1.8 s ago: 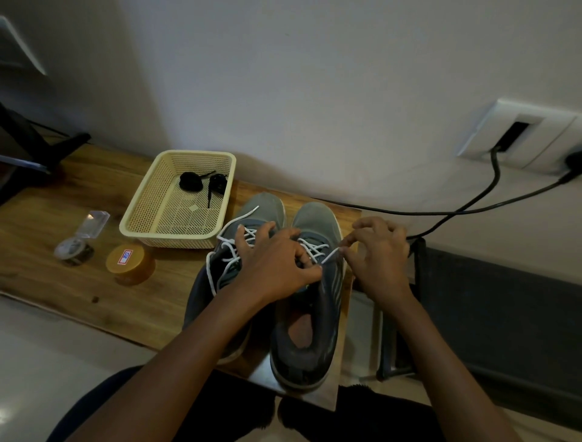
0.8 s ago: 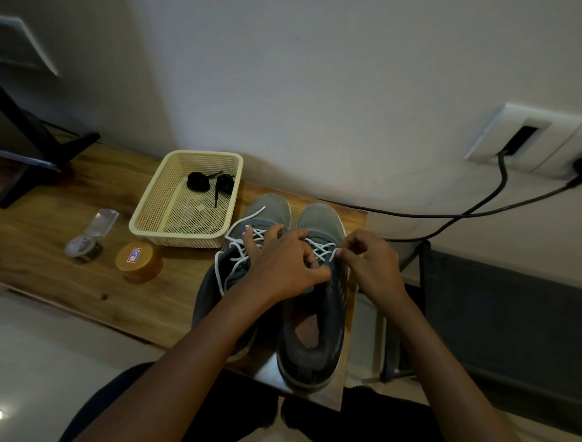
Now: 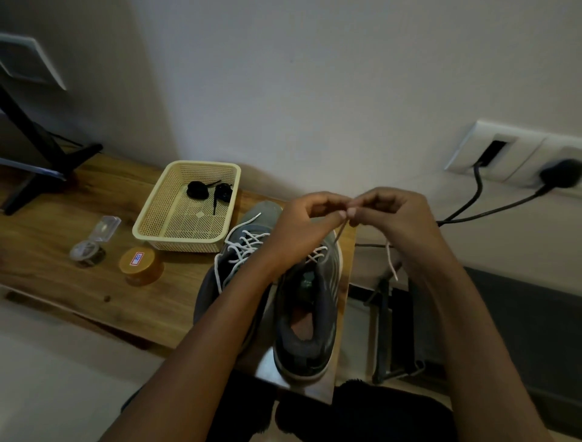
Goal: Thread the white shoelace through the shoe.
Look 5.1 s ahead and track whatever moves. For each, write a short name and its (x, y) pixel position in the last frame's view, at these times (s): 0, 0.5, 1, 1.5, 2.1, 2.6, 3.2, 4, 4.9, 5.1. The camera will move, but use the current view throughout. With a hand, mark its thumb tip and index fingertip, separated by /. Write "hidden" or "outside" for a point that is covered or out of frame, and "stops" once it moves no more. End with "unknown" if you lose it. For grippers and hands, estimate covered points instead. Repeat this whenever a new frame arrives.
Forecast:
white shoelace: (340, 231) (362, 192) (369, 250) (307, 252) (303, 251) (299, 250) (298, 253) (314, 256) stops
left hand: (346, 214)/(355, 203) (383, 128)/(402, 102) (316, 234)/(309, 239) (291, 259)/(288, 257) (278, 269)/(287, 277) (286, 265)/(295, 263) (286, 264)/(295, 258) (292, 257)/(295, 261) (284, 234)/(284, 236) (283, 234)/(288, 224)
right hand: (346, 214)/(346, 210) (407, 110)/(422, 92) (385, 148)/(382, 129) (312, 250)/(305, 250) (306, 253)/(305, 259) (308, 259)/(303, 256) (306, 261)/(300, 258) (314, 270)/(328, 268) (312, 271)/(329, 275) (313, 272)/(328, 277)

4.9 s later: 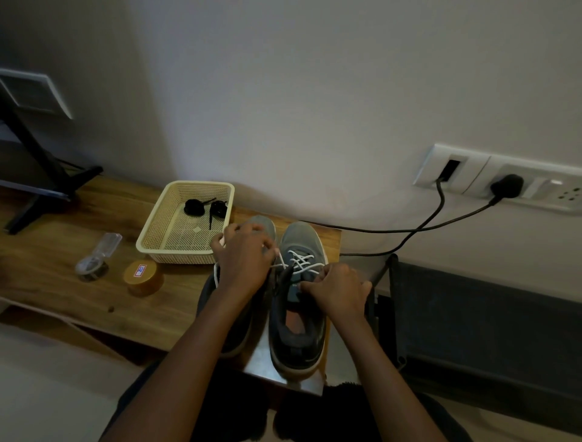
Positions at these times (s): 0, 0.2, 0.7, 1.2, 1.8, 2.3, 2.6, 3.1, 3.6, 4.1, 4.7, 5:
white shoelace: (299, 262) (300, 263) (295, 261) (298, 263) (296, 264) (296, 262) (292, 263) (268, 230) (275, 267) (299, 263) stops
left hand: (275, 243)/(275, 245) (275, 243)/(278, 234) (260, 232)/(265, 236) (285, 261)/(293, 261) (281, 259)/(282, 263) (281, 247)/(279, 249) (283, 229)/(281, 247) (211, 173)/(218, 189) (248, 189)/(245, 177) (293, 265)/(290, 258) (301, 271)/(300, 272) (303, 270)/(302, 273)
right hand: (301, 276)/(316, 279) (301, 277)/(315, 281) (299, 277)/(315, 281) (299, 276)/(315, 281) (298, 277)/(316, 279) (295, 264)/(319, 280) (308, 237)/(309, 250) (296, 243)/(298, 248) (324, 257)/(317, 260) (298, 281)/(305, 266) (316, 279)/(322, 268) (318, 279)/(324, 270)

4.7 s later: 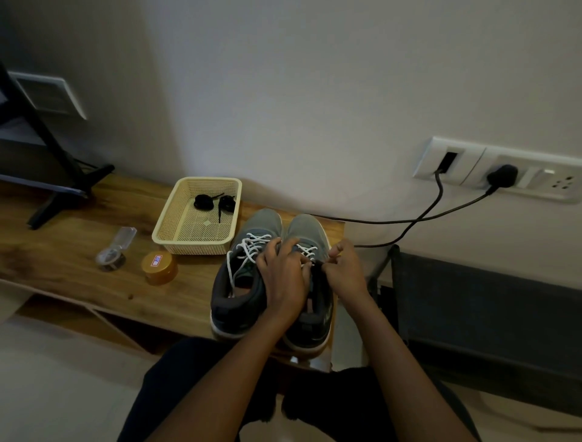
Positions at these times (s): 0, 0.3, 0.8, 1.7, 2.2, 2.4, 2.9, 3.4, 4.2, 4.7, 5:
left hand: (308, 259)/(307, 260) (309, 258)/(308, 261) (311, 259)/(311, 251) (309, 257)/(310, 260) (308, 257)/(309, 252) (309, 257)/(310, 253) (311, 253)/(314, 249) (316, 244)/(305, 251) (313, 266)/(318, 258) stops
right hand: (322, 266)/(327, 255) (324, 266)/(329, 257) (318, 268)/(325, 260) (320, 264)/(315, 263) (316, 261)/(312, 262) (317, 262)/(313, 263) (328, 256)/(323, 258) (330, 257)/(325, 259) (334, 262)/(330, 263) (318, 261)/(319, 262) (334, 254)/(331, 251)

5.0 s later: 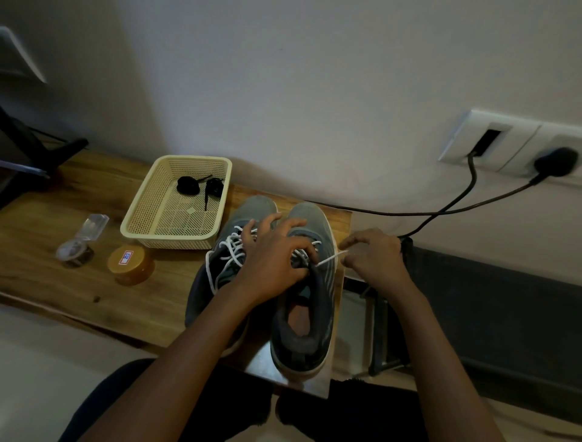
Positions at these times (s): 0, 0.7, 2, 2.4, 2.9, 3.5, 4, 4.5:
white shoelace: (320, 258) (312, 253) (315, 256) (320, 257) (323, 251) (322, 226) (321, 264) (307, 250)
left hand: (310, 269)/(317, 258) (309, 260)/(315, 230) (307, 259)/(310, 248) (304, 259)/(310, 248) (315, 202)/(332, 195) (334, 159)/(341, 153) (291, 235)/(281, 250) (284, 261)/(284, 257)
right hand: (339, 255)/(336, 251) (324, 258)/(321, 249) (334, 257)/(330, 250) (336, 256)/(340, 261) (348, 208)/(347, 202) (340, 147)/(343, 143) (342, 201)/(341, 197) (311, 257)/(306, 256)

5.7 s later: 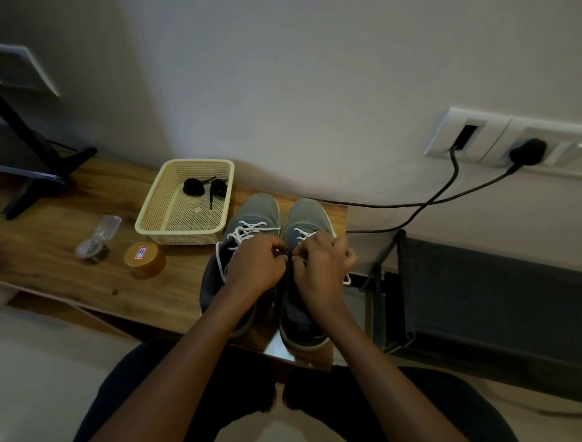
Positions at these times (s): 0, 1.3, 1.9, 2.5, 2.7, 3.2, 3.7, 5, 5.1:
white shoelace: (304, 238) (301, 239) (306, 247) (306, 243) (304, 238) (301, 241) (297, 241) stops
left hand: (285, 254)/(288, 243) (284, 254)/(288, 248) (288, 250)/(292, 252) (276, 220)/(281, 223) (285, 229)/(286, 235) (282, 247)/(285, 256) (273, 231)/(272, 229) (265, 244)/(260, 247) (263, 244)/(258, 247)
right hand: (299, 254)/(296, 252) (294, 260)/(291, 259) (308, 260)/(326, 261) (311, 243)/(317, 244) (306, 231)/(325, 217) (302, 247)/(312, 245) (302, 246)/(313, 245) (298, 251)/(313, 251) (298, 252)/(316, 255)

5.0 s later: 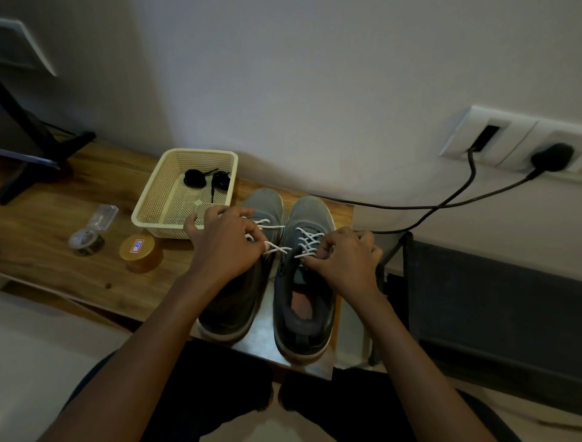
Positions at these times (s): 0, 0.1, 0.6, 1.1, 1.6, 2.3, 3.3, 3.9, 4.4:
white shoelace: (299, 245) (299, 245) (299, 244) (273, 211) (263, 219) (311, 247) stops
left hand: (269, 242)/(263, 247) (266, 242)/(261, 246) (283, 243)/(277, 234) (252, 156)/(263, 174) (190, 149)/(191, 147) (302, 257)/(302, 255) (306, 253)/(303, 244) (310, 253)/(311, 231) (312, 258)/(309, 252)
right hand: (303, 252)/(320, 253) (303, 253)/(322, 257) (343, 204)/(337, 217) (271, 205)/(273, 201) (279, 221)/(282, 221) (323, 267)/(322, 260) (317, 262)/(315, 262) stops

